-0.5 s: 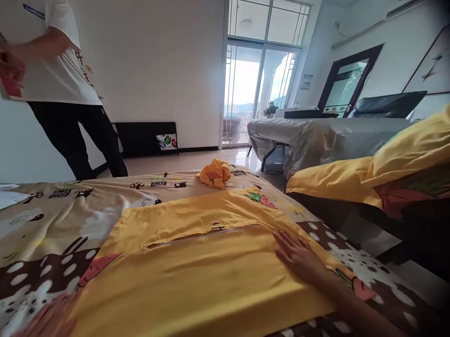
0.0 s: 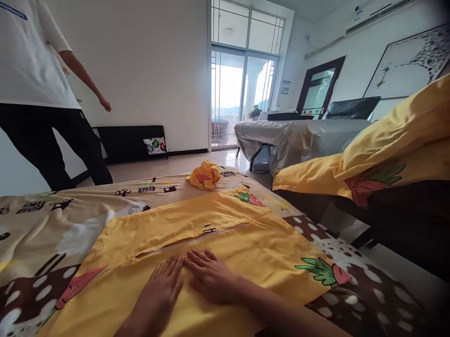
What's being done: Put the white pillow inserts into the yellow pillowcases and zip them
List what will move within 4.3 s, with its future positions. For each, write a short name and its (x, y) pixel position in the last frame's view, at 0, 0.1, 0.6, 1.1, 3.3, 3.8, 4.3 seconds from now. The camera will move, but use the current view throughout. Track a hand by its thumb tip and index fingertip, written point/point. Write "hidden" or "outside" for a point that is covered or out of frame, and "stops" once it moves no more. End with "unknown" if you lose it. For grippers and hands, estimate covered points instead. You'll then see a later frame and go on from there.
left hand: (171, 284)/(177, 263) (160, 295)/(167, 271) (177, 289)/(189, 269) (201, 275)/(206, 256) unknown
right hand: (193, 281)/(185, 258) (219, 273)/(210, 255) (205, 294)/(197, 271) (189, 267)/(184, 254) (243, 203)/(245, 195) (215, 208)/(216, 200) (229, 200)/(230, 192)

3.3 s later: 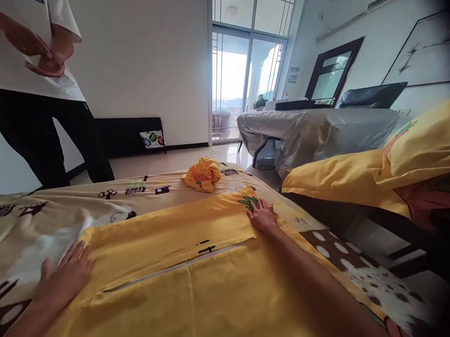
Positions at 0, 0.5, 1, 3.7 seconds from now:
right hand: (249, 211)/(251, 200) (214, 216)/(216, 204) (231, 207)/(232, 196) (240, 202)/(241, 193)

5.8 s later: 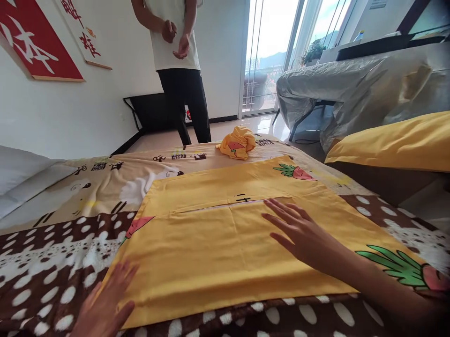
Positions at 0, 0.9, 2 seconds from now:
yellow pillowcase with carrot print: (239, 234) (249, 230) (246, 218)
right hand: (273, 233)/(263, 218) (230, 222)/(227, 214) (229, 233)/(229, 231)

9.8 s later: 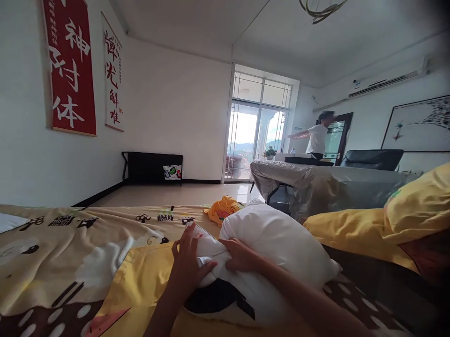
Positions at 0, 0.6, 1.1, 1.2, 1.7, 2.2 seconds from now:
white pillow insert with black patch: (267, 257) (262, 259) (255, 258) (254, 257) (250, 244) (255, 247)
left hand: (211, 260)/(203, 237) (209, 286)/(202, 249) (204, 275)/(194, 244) (203, 277)/(195, 244) (193, 259)/(195, 259) (206, 254)/(200, 256)
right hand: (227, 268)/(215, 252) (226, 266)/(206, 240) (238, 318)/(224, 272) (237, 300)/(221, 271) (212, 257)/(201, 235) (212, 257)/(211, 251)

